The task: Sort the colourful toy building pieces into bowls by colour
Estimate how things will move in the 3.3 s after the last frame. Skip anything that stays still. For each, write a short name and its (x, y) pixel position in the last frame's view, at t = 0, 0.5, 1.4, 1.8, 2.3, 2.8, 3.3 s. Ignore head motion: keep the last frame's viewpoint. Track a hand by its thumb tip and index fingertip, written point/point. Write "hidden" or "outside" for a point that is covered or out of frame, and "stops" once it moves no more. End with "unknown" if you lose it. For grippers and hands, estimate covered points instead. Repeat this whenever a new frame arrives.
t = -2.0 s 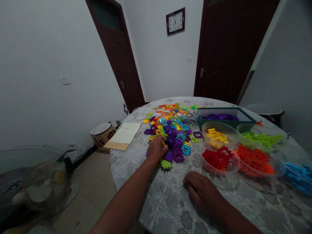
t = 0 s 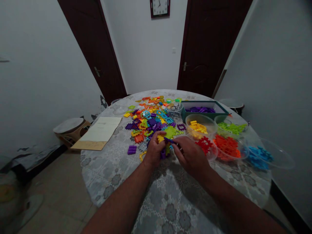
purple gear-edged toy piece: (170, 141) (181, 134) (185, 133) (191, 131) hidden hidden hidden
lime green gear-edged toy piece: (170, 132) (169, 131) (170, 130) (170, 131) (172, 132) (179, 134) (203, 121)
left hand: (169, 141)/(165, 135) (166, 140)/(163, 133) (167, 139)/(164, 131) (167, 140)/(164, 133) (168, 142)/(168, 134) (171, 145)/(172, 135) (171, 143)/(170, 135)
right hand: (174, 145)/(171, 143) (187, 133)/(185, 130) (190, 131)/(187, 129) (195, 129)/(192, 127) (196, 114)/(195, 112) (184, 135)/(182, 131) (211, 124)/(209, 121)

